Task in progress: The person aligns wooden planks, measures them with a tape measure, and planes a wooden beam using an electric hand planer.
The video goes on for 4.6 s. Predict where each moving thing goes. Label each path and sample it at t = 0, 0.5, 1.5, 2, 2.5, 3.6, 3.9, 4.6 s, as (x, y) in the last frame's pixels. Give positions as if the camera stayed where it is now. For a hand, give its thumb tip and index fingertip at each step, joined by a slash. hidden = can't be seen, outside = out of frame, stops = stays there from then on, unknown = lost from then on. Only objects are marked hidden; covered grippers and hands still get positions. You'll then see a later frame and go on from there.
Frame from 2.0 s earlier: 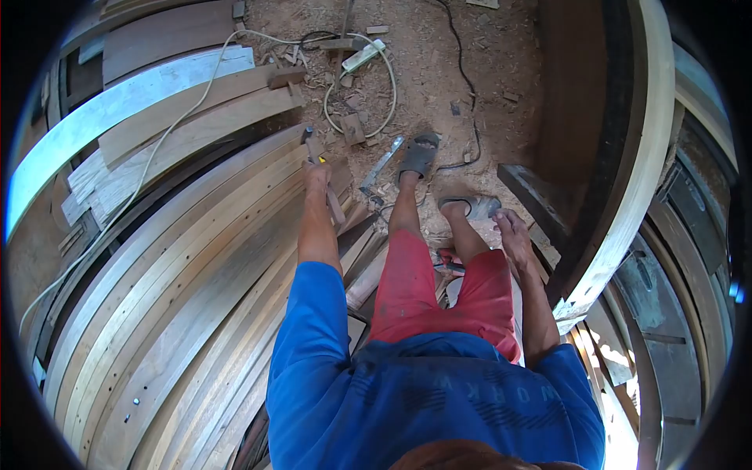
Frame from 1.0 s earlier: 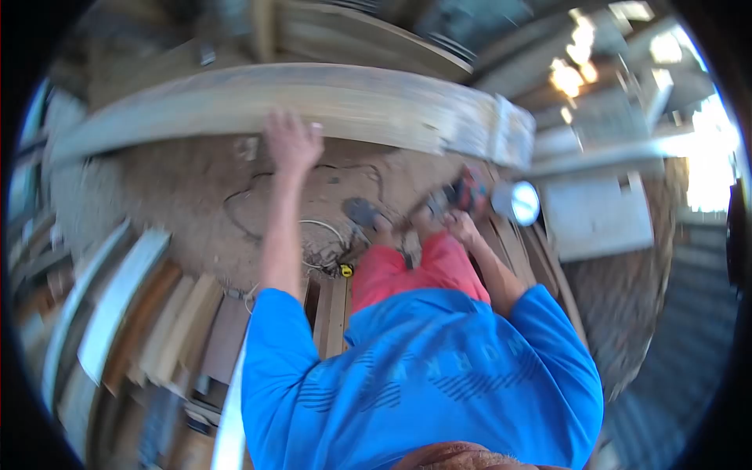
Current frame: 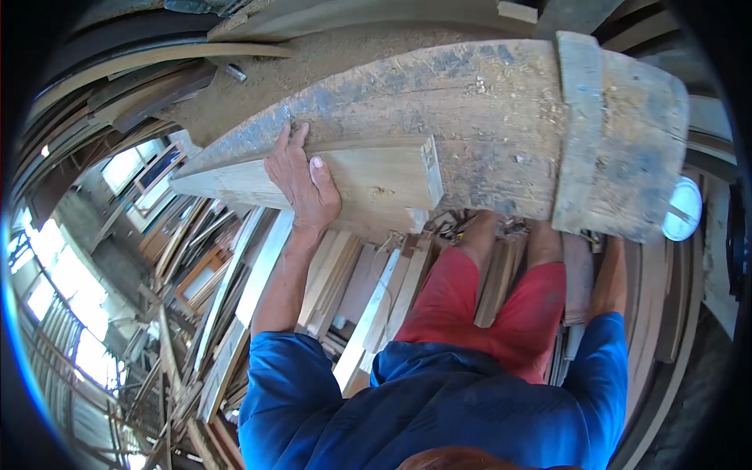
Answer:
red electric hand planer: hidden hidden (552, 282) (595, 278) (403, 426) (293, 303) (307, 295) (307, 254)
long pale wooden beam: (288, 182) (286, 182) (273, 155) (277, 152) (268, 156) (275, 153) stops
black power cord with yellow tape: hidden hidden (499, 319) (519, 219) (395, 388) (628, 265) (616, 299) (601, 247)
left hand: (320, 159)/(304, 126) (321, 159)/(305, 127) (311, 163)/(294, 135) (307, 165)/(297, 138) (303, 168)/(284, 139) (628, 340)/(632, 291) (570, 326)/(564, 311) (518, 289)/(510, 279)
right hand: (599, 189)/(605, 190) (592, 188)/(594, 188) (554, 296)/(557, 297) (606, 297)/(611, 298) (410, 453)/(426, 443) (273, 348)/(349, 331) (301, 357)/(383, 331) (307, 317)/(364, 257)

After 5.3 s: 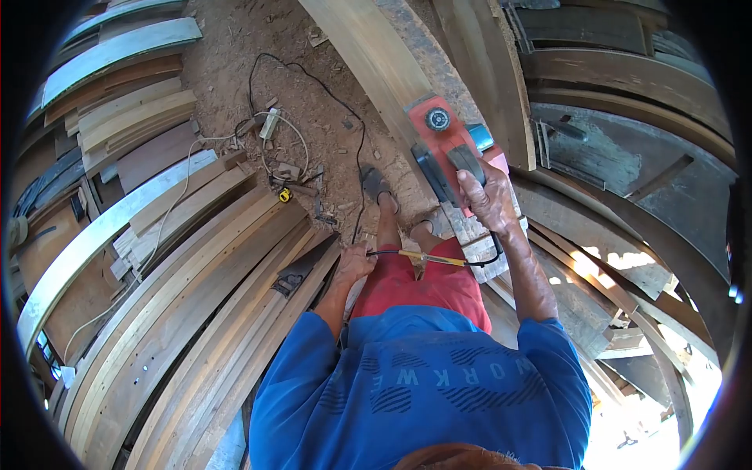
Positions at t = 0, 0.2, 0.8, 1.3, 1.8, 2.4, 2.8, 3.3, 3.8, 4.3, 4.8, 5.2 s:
red electric hand planer: (451, 153) (446, 142) (425, 109) (406, 81) (383, 52) (369, 35) (460, 167) (475, 197) (447, 139) (409, 78) (372, 27) (352, 5)
black power cord with yellow tape: (430, 257) (426, 253) (417, 243) (413, 230) (400, 210) (388, 200) (416, 265) (421, 268) (417, 249) (406, 226) (393, 198) (381, 182)
left hand: (373, 258)/(368, 249) (369, 255)/(364, 247) (360, 252)/(358, 246) (357, 244)/(353, 238) (346, 238)/(343, 231) (338, 231)/(333, 225) (351, 251)/(347, 242) (364, 251)/(360, 241) (358, 248)/(353, 240) (349, 238)/(344, 233) (339, 223)/(335, 218) (327, 210)/(324, 205)
right hand: (460, 173)/(461, 176) (454, 158)/(455, 164) (432, 116)/(440, 138) (410, 80)/(421, 101) (385, 41)/(399, 64) (379, 13)/(385, 41) (477, 186)/(476, 198) (479, 223)/(480, 214) (451, 159)/(454, 156) (410, 83)/(420, 92) (369, 20)/(387, 43) outside/(367, 17)

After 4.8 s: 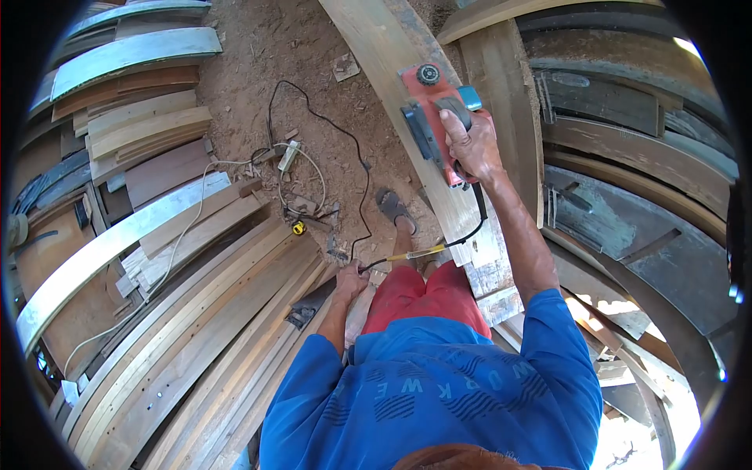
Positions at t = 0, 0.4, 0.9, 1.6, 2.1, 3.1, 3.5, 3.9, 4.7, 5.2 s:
red electric hand planer: (441, 117) (423, 88) (400, 57) (378, 29) (364, 1) outside outside outside outside outside
black power cord with yellow tape: (417, 253) (409, 238) (402, 217) (392, 198) (383, 174) (368, 146) (358, 127) (360, 110) (346, 81) (338, 71)
left hand: (366, 272)/(362, 267) (357, 261)/(353, 255) (349, 248)/(344, 243) (336, 241)/(333, 238) (326, 216)/(324, 214) (304, 198)/(304, 195) (282, 183)/(282, 183) (283, 164)/(283, 162) (270, 132)/(272, 130) (267, 121)/(269, 119)
right hand: (442, 113)/(449, 133) (425, 80)/(434, 101) (401, 44)/(411, 63) (381, 10)/(394, 36) outside/(379, 8) outside outside outside outside outside

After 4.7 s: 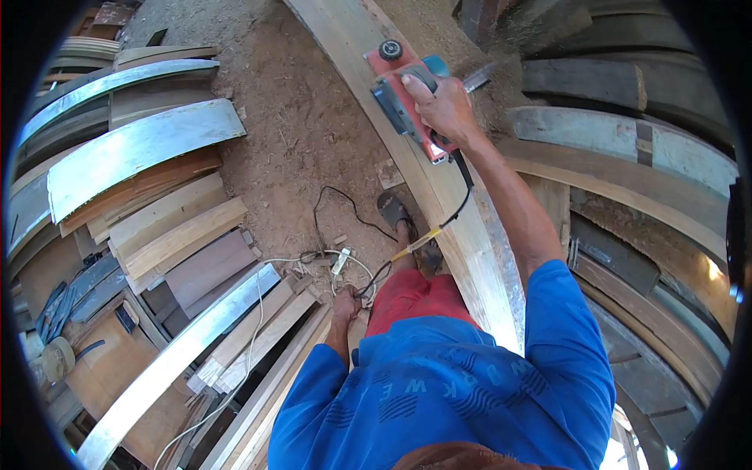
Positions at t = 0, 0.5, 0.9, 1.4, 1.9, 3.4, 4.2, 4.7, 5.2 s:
red electric hand planer: (408, 94) (390, 67) (376, 48) (360, 31) (347, 16) outside outside outside outside
black power cord with yellow tape: (417, 243) (410, 232) (405, 218) (400, 206) (397, 192) (364, 134) (349, 106) (332, 79) outside
left hand: (356, 298)/(356, 293) (352, 289)/(350, 282) (347, 280)/(345, 275) (343, 270)/(343, 266) (339, 263)/(338, 260) (294, 211)/(293, 210) (273, 170)/(275, 170) (272, 107)/(269, 108) outside
right hand: (405, 79)/(423, 105) (383, 50)/(396, 67) (369, 30)/(387, 54) (354, 11)/(375, 34) outside/(357, 15) outside outside outside outside

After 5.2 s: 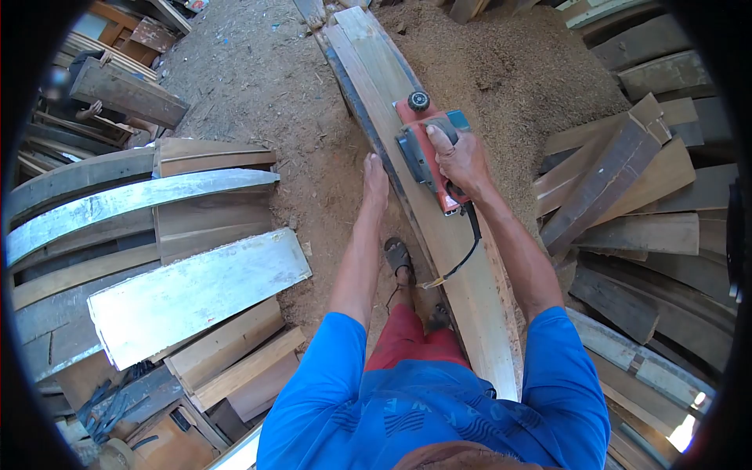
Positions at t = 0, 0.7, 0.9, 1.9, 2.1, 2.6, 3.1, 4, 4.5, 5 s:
red electric hand planer: (432, 148) (409, 91) (399, 75) (363, 21) (357, 14) outside (481, 168) (501, 458) outside outside
long pale wooden beam: (476, 288) (463, 248) (459, 241) (435, 184) (431, 175) (427, 163) (435, 217) (504, 368) (501, 396) (513, 448)
black power cord with yellow tape: (434, 283) (413, 225) (407, 204) (382, 129) (379, 119) (380, 104) (432, 256) (470, 441) outside outside
left hand: (372, 155)/(384, 155) (361, 127)/(364, 134) (362, 134)/(370, 136) (366, 137)/(368, 142) (367, 138)/(367, 142) (367, 139)/(367, 145) (360, 130)/(365, 142) (493, 392)/(513, 380) (485, 377)/(509, 367) (491, 449)/(508, 448)
right hand: (428, 128)/(437, 148) (404, 73)/(410, 88) (392, 54)/(403, 75) (355, 1)/(372, 22) outside/(365, 14) outside (508, 167)/(492, 173) (514, 460)/(508, 457) outside outside

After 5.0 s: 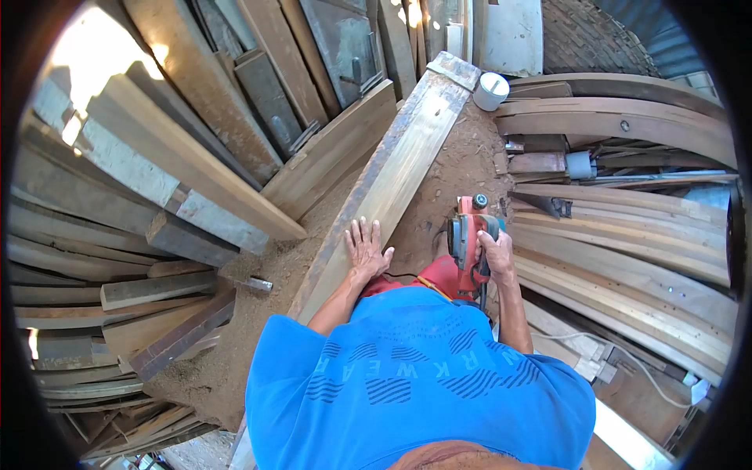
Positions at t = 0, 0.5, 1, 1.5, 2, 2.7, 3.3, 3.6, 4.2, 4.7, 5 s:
red electric hand planer: (472, 242) (514, 142) (455, 95) (439, 74) (460, 86) (452, 107) (438, 134) (427, 148) (411, 175) (398, 194) (391, 207)
long pale wooden beam: (358, 241) (339, 267) (353, 287) (355, 278) (331, 271) stops
black power cord with yellow tape: (432, 287) (523, 195) (502, 116) (486, 79) (488, 68) (475, 97) (475, 113) (474, 120) (468, 137) (465, 147) (462, 151)
left hand: (389, 250)/(375, 222) (408, 214)/(402, 183) (403, 215)/(388, 186) (446, 152)/(422, 150) (492, 108)/(478, 114) (478, 102)/(466, 107) (481, 121)/(474, 125) (482, 128)/(476, 133) (482, 146)/(477, 151) (482, 157)/(477, 163) (480, 163)/(476, 168)
right hand: (480, 231)/(480, 239) (511, 140)/(513, 147) (454, 85)/(462, 96) (447, 72)/(452, 75) (474, 76)/(466, 80) (462, 99)/(456, 103) (449, 126)/(440, 128) (438, 140)/(431, 140) (417, 167)/(410, 168) (401, 190)/(400, 184) (392, 206)/(391, 199)

